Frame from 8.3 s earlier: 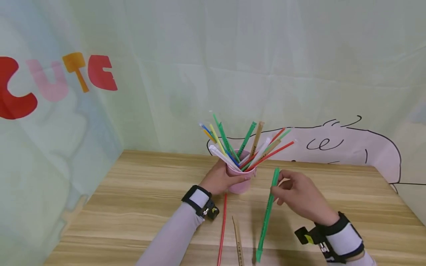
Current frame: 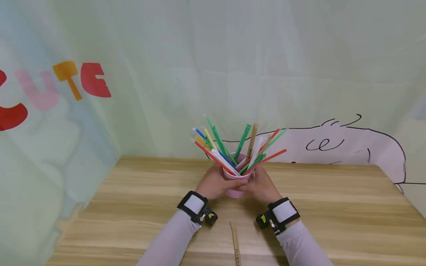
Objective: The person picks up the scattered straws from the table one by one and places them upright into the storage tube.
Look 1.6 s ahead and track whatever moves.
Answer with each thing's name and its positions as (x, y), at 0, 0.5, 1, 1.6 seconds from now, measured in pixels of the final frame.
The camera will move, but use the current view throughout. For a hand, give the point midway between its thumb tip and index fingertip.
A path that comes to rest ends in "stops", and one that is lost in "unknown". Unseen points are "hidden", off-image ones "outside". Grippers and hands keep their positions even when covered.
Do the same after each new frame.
brown paper-wrapped straw: (237, 253) (237, 253) (237, 253) (255, 232)
right hand: (228, 169) (238, 196) (228, 261) (246, 232)

